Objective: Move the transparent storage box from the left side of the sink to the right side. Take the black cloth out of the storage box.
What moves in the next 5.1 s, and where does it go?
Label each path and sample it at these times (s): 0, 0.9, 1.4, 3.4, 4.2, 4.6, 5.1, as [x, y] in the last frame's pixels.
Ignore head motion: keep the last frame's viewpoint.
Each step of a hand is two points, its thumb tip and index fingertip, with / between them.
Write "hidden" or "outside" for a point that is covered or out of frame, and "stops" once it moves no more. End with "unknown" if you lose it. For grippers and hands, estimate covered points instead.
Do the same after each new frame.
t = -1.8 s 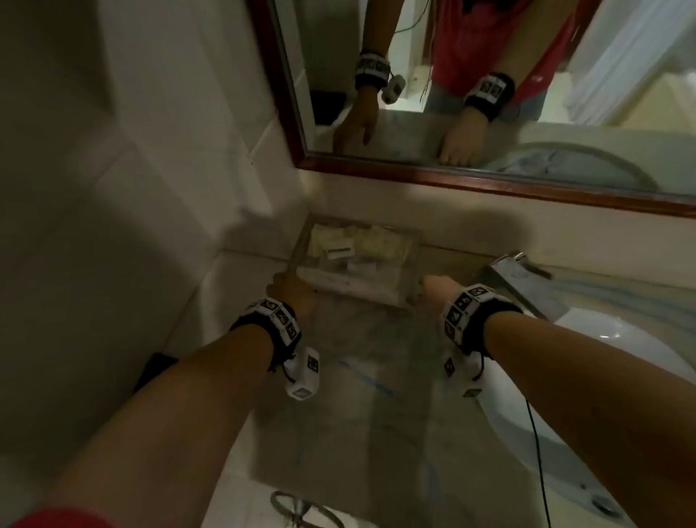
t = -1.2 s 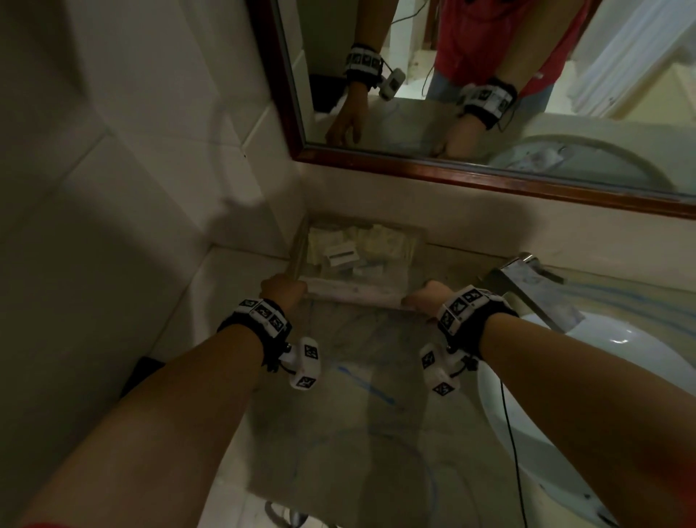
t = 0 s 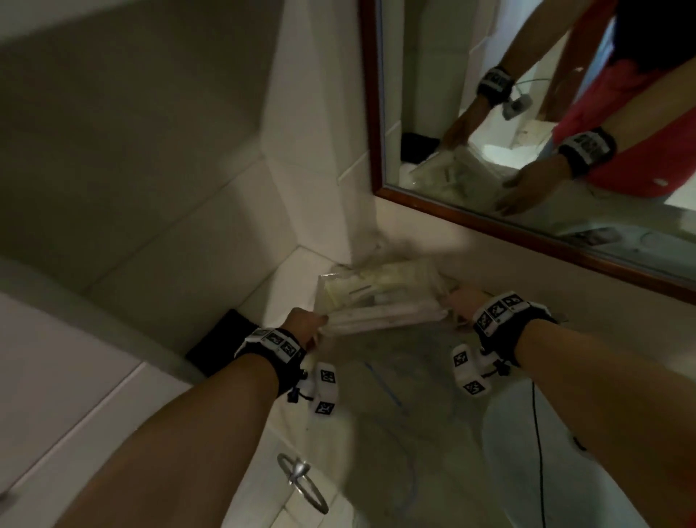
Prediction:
transparent storage box: [381, 296] [303, 300] [306, 298] [295, 287] [300, 281] stops
black cloth: [222, 341] [222, 341] [222, 341] [222, 341] [224, 329] [229, 329] [232, 339]
left hand: [328, 318]/[323, 328] [265, 344]/[261, 353] [276, 339]/[264, 345] [250, 344]/[246, 345] [258, 355]/[233, 346] [254, 349]/[239, 350] [256, 308]/[253, 335]
right hand: [434, 299]/[444, 309] [349, 276]/[357, 288] [352, 268]/[351, 274] [299, 293]/[306, 294] [273, 344]/[259, 300] [268, 342]/[261, 298] [269, 321]/[246, 291]

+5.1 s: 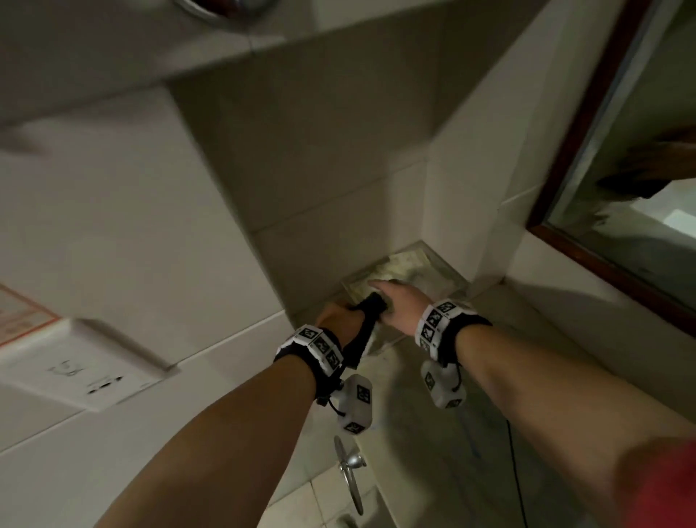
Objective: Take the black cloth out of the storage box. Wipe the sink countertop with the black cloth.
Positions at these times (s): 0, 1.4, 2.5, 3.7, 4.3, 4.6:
black cloth: [364, 323] outside outside outside outside outside
left hand: [380, 300]/[367, 323] outside outside outside stops
right hand: [382, 316]/[370, 280] outside outside outside outside outside

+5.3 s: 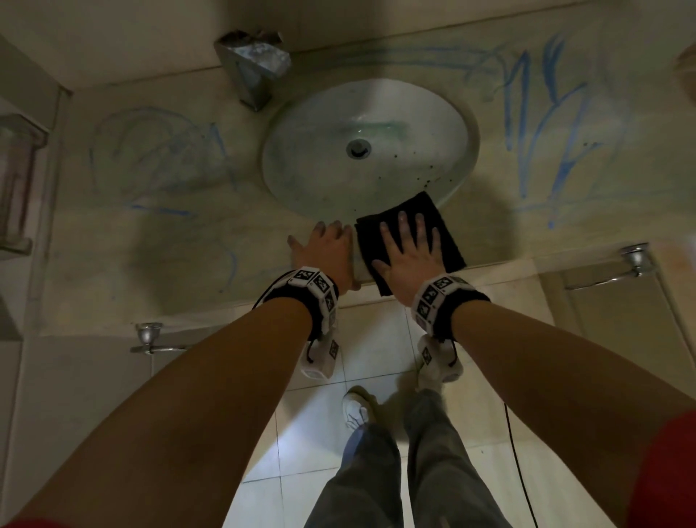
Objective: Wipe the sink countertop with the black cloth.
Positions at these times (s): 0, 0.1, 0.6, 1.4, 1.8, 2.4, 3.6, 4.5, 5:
black cloth: [409, 242] [414, 248] [414, 243] [411, 238] [456, 235] [405, 241] [624, 228] [549, 228] [512, 219]
left hand: [361, 286]/[347, 225] [362, 286]/[348, 225] [361, 287]/[348, 225] [361, 287]/[348, 225] [361, 288]/[347, 226] [360, 286]/[347, 224] [484, 257]/[457, 205] [480, 257]/[440, 214] [479, 257]/[443, 209]
right hand: [374, 260]/[386, 224] [382, 267]/[391, 230] [380, 260]/[391, 224] [375, 252]/[389, 217] [418, 248]/[433, 214] [369, 257]/[382, 220] [584, 242]/[598, 210] [519, 247]/[518, 213] [486, 236]/[481, 203]

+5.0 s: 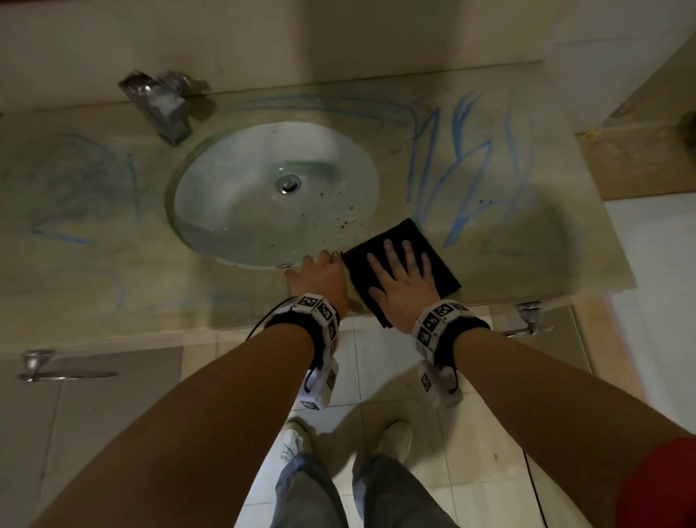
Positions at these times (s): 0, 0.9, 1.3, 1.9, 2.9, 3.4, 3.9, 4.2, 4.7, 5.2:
black cloth: [399, 271] [491, 252] [465, 250] [389, 266] [550, 281] [590, 258] [541, 228] [499, 231] [476, 250] [483, 199]
left hand: [363, 306]/[336, 255] [364, 307]/[335, 259] [364, 306]/[335, 259] [362, 305]/[340, 263] [409, 273]/[389, 244] [424, 269]/[382, 220] [414, 267]/[380, 209] stops
right hand: [372, 286]/[372, 252] [459, 255]/[472, 229] [429, 254]/[443, 226] [359, 283]/[358, 250] [519, 285]/[535, 258] [554, 250]/[580, 232] [505, 223]/[524, 200] [464, 233]/[478, 207] [443, 257]/[452, 228] [454, 210]/[458, 183]

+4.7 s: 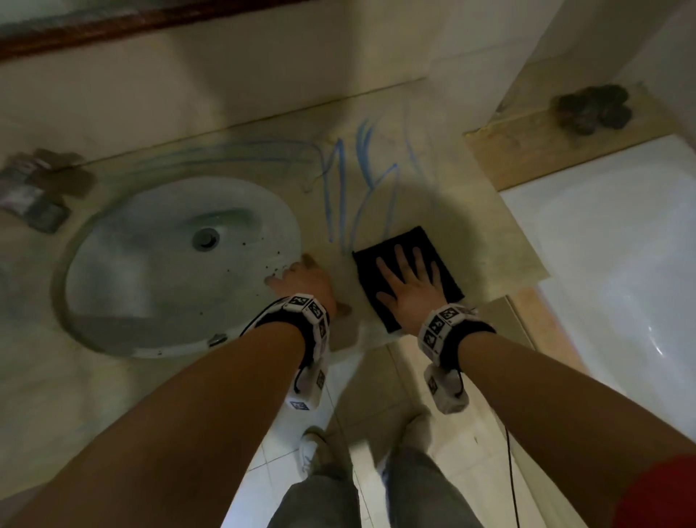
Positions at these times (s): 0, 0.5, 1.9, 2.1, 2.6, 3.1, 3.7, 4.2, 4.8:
black cloth: [407, 277] [403, 224] [415, 259] [392, 255] [277, 262] [336, 198] [381, 262] [367, 245] [337, 196]
left hand: [354, 310]/[304, 257] [356, 309]/[305, 254] [330, 323]/[291, 286] [326, 323]/[291, 286] [273, 331]/[246, 303] [302, 299]/[281, 273] [326, 297]/[306, 262] [336, 285]/[306, 243] [335, 286]/[306, 241]
right hand: [378, 292]/[380, 259] [378, 241]/[376, 212] [392, 266]/[390, 239] [370, 261]/[367, 235] [259, 261]/[254, 255] [344, 182]/[332, 180] [376, 278]/[362, 254] [353, 268]/[340, 241] [323, 217]/[315, 190]

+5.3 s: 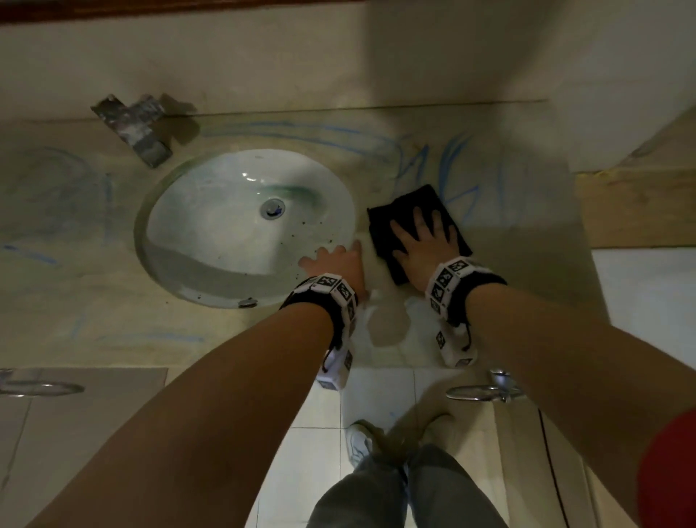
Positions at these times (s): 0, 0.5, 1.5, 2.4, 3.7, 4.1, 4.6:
black cloth: [418, 233] [498, 285] [522, 219] [452, 228] [417, 201] [393, 194] [439, 214]
left hand: [371, 295]/[357, 245] [377, 279]/[355, 257] [383, 256]/[364, 227] [382, 259]/[364, 229] [380, 259]/[363, 226] [380, 258]/[361, 231] [380, 259]/[362, 220]
right hand: [395, 250]/[394, 220] [469, 299]/[473, 266] [492, 230]/[505, 203] [430, 245]/[430, 216] [397, 221]/[393, 191] [378, 217]/[365, 193] [427, 234]/[414, 207]

